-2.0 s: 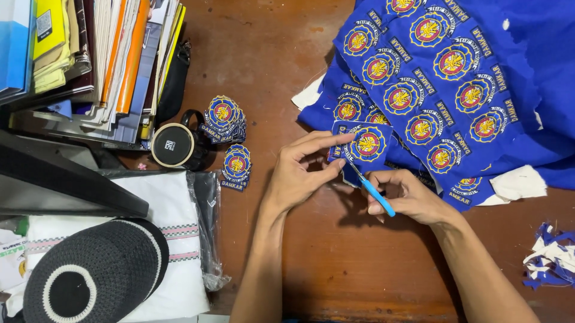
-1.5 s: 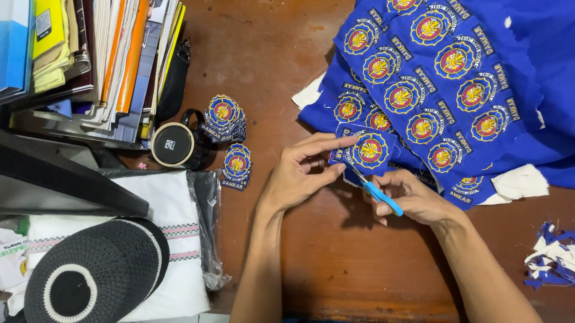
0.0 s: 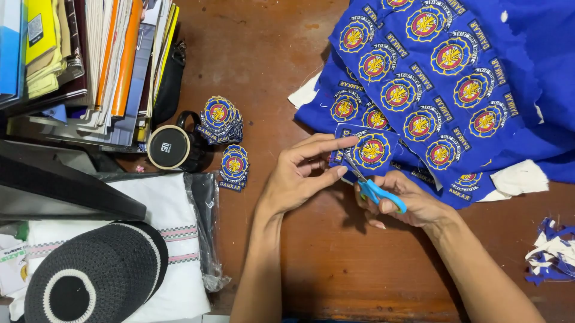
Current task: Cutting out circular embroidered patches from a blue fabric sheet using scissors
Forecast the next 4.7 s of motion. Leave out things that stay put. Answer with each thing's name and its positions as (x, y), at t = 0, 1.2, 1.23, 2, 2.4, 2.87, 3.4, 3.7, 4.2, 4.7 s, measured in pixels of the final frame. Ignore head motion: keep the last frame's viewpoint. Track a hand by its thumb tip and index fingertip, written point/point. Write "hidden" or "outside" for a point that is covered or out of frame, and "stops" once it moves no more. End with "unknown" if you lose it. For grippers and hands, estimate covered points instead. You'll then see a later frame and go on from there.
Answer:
right hand: (379, 209)/(370, 203) (378, 213)/(370, 198) (378, 212)/(370, 198) (379, 211)/(367, 203) (370, 208)/(365, 203) (369, 207)/(363, 203) (366, 208)/(362, 203) (367, 207)/(362, 202) (364, 206)/(360, 204) (360, 205)/(360, 202)

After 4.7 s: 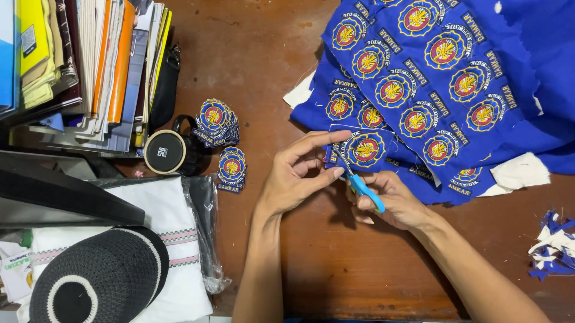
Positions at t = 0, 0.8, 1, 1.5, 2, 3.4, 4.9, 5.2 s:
blue-handled scissors: (357, 181) (356, 181) (356, 181) (357, 182) (402, 181) (387, 167) (376, 159) (362, 173)
embroidered patch on blue fabric square: (360, 150) (361, 149) (361, 149) (358, 140) (344, 122) (320, 134) (332, 146) (328, 146)
left hand: (343, 172)/(343, 132) (345, 173)/(344, 131) (345, 174)/(343, 131) (343, 173)/(338, 122) (336, 172)/(321, 112) (320, 153)/(309, 132) (348, 157)/(336, 142) (345, 153)/(333, 143)
right hand: (356, 204)/(357, 201) (356, 204)/(357, 201) (355, 204)/(356, 201) (361, 206)/(354, 206) (406, 214)/(416, 207) (366, 186)/(375, 179) (354, 177)/(365, 179) (350, 196)/(351, 190)

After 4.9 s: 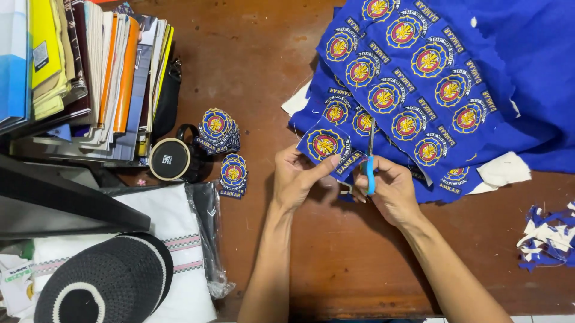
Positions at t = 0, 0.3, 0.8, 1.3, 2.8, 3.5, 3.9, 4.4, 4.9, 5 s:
blue-handled scissors: (370, 161) (358, 174) (356, 184) (356, 184) (358, 180) stops
left hand: (344, 160)/(333, 146) (342, 156)/(330, 147) (338, 158)/(327, 152) (338, 156)/(327, 149) (345, 161)/(335, 158) stops
right hand: (351, 179)/(361, 180) (348, 196)/(348, 191) (351, 208)/(350, 199) (346, 205)/(351, 192) (348, 199)/(357, 193) stops

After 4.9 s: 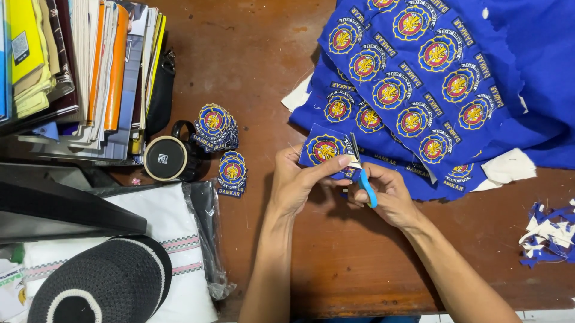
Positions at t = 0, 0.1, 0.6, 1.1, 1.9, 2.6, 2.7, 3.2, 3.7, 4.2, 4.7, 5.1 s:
left hand: (352, 160)/(341, 156) (350, 160)/(340, 156) (349, 162)/(339, 159) (349, 162)/(338, 158) (341, 152)/(332, 155) (343, 158)/(334, 159) stops
right hand: (352, 197)/(362, 192) (353, 200)/(361, 193) (348, 201)/(359, 195) (350, 200)/(361, 195) (352, 201)/(358, 197) (352, 205)/(359, 195) (350, 204)/(358, 194) (350, 202)/(360, 194) (351, 201)/(362, 199) (354, 210)/(361, 202) stops

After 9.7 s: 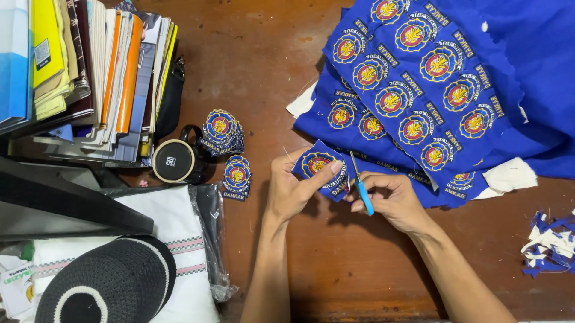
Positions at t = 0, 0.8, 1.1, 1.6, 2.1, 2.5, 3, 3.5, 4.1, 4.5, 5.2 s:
embroidered patch on blue fabric square: (321, 170) (324, 170) (324, 169) (325, 169) (326, 169) (327, 172) (326, 170) (328, 173) (327, 172) (325, 166) (332, 147)
left hand: (339, 168)/(333, 167) (342, 173)/(333, 167) (342, 173)/(333, 167) (344, 171)/(334, 166) (345, 171)/(336, 166) (345, 174)/(338, 168) (344, 175)/(337, 168) (346, 175)/(338, 170) (345, 176)/(338, 171) (344, 178)/(335, 168) (333, 161)/(325, 151)
right hand: (348, 206)/(355, 202) (357, 221)/(353, 211) (354, 220)/(357, 210) (350, 218)/(356, 213) (354, 218)/(351, 209) (353, 217)/(355, 211) (350, 216)/(354, 213) (354, 218)/(353, 210) (348, 215)/(357, 212) (352, 215)/(360, 210) (348, 217)/(357, 210)

